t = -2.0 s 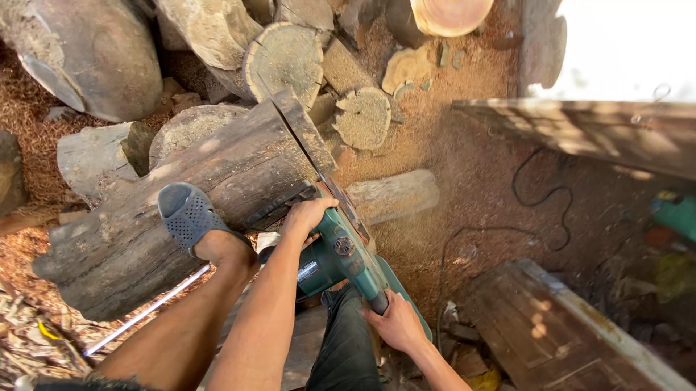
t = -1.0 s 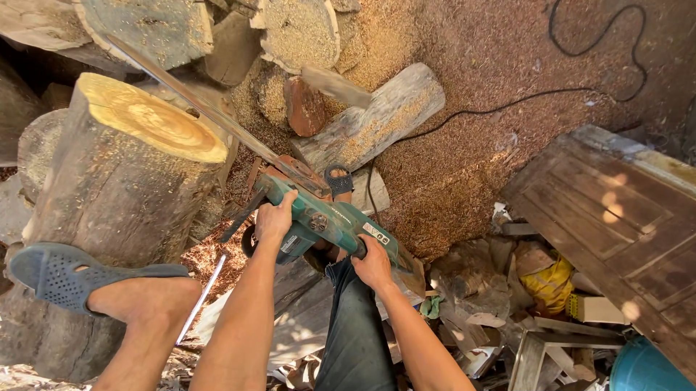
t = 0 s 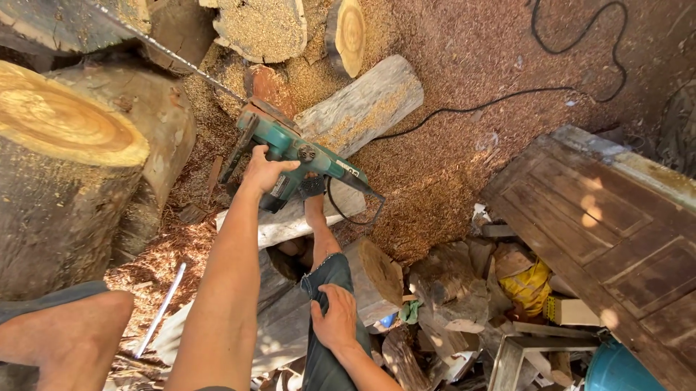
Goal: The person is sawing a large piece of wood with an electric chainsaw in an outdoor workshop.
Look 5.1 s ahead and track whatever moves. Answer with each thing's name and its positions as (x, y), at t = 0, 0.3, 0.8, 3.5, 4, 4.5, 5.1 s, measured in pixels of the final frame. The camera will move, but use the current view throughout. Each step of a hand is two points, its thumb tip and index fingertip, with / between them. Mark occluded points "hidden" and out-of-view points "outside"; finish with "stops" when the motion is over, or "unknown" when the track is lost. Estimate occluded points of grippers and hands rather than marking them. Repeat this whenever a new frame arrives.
green electric chainsaw: (285, 154) (305, 142) stops
large bark-covered log: (60, 201) (60, 201) (60, 201) (140, 300) (221, 290) (250, 311) outside
left hand: (298, 166)/(264, 148) (280, 181)/(252, 153) outside outside (30, 379)/(89, 357) outside/(58, 304) outside
right hand: (314, 303)/(321, 288) (315, 292)/(320, 280) (326, 281)/(331, 273) unknown

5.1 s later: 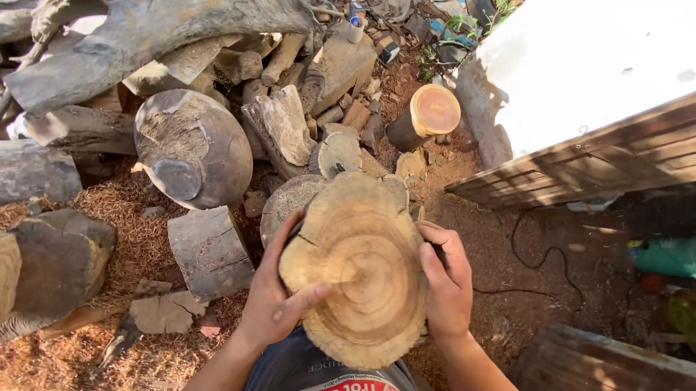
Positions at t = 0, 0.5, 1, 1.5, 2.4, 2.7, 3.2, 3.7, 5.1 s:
large bark-covered log: (357, 272) (364, 264) (375, 298) (338, 272) (334, 254) (349, 251) (363, 251) (385, 219) (381, 261)
left hand: (328, 287)/(298, 212) (337, 230)/(344, 181) (347, 279)/(362, 221) (295, 267)/(300, 213) (285, 275)/(256, 227) (334, 305)/(265, 249) (365, 309)/(302, 238) (368, 231)/(380, 163) (344, 300)/(301, 247)
right hand: (425, 243)/(419, 230) (431, 288)/(432, 260) (460, 270)/(471, 239) (392, 183)/(365, 165) (374, 162)/(349, 160) (384, 160)/(352, 148) (399, 172)/(379, 158) (497, 208)/(490, 183) (497, 221)/(469, 195)

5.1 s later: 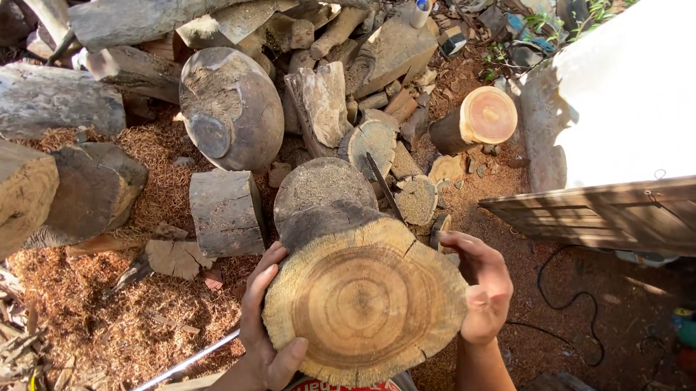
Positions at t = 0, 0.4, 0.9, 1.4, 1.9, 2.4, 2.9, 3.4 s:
large bark-covered log: (359, 291) (356, 280) (360, 281) (384, 276) (338, 259) (309, 255) (348, 249) (371, 247)
left hand: (300, 335)/(270, 266) (297, 325)/(275, 264) (306, 322)/(281, 259) (293, 293)/(287, 239) (185, 348)/(175, 351) (201, 301)/(197, 296) (193, 306)/(188, 303) (222, 287)/(215, 281)
right hand: (492, 286)/(470, 244) (453, 277)/(442, 248) (467, 265)/(456, 238) (493, 264)/(481, 244) (406, 232)/(436, 212) (376, 220)/(400, 200) (435, 228)/(474, 207) (520, 253)/(534, 224)

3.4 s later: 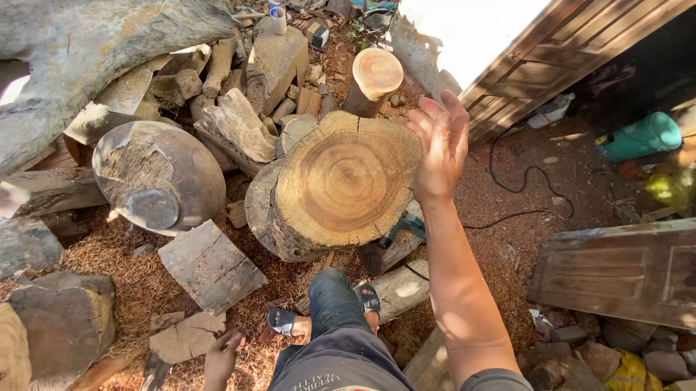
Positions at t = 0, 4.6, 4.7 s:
left hand: (239, 334)/(230, 335) outside outside

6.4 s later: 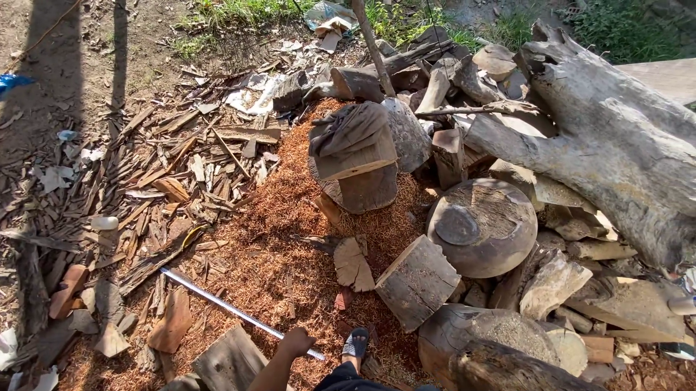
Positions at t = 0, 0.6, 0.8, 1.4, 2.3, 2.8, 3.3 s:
large bark-covered log: hidden hidden outside outside outside (393, 374) outside
left hand: (317, 338)/(308, 346) outside/(515, 351) outside outside/(681, 342) (573, 388)/(543, 321) unknown

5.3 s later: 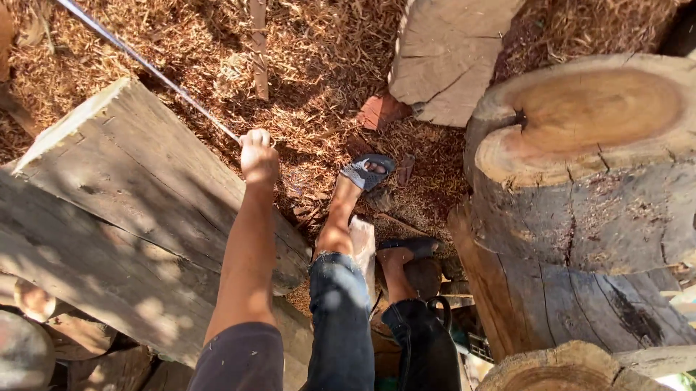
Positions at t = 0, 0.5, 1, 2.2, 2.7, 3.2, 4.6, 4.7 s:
large bark-covered log: hidden hidden (582, 383) outside stops
long white measuring tape: (147, 67) (156, 77) (124, 143) outside (503, 376) (522, 372) (499, 305) (498, 299)
left hand: (270, 160)/(260, 156) (273, 154)/(264, 161) (323, 239)/(312, 233) outside (474, 353)/(436, 304) outside/(498, 350) (521, 356)/(514, 328) (517, 347)/(511, 321)

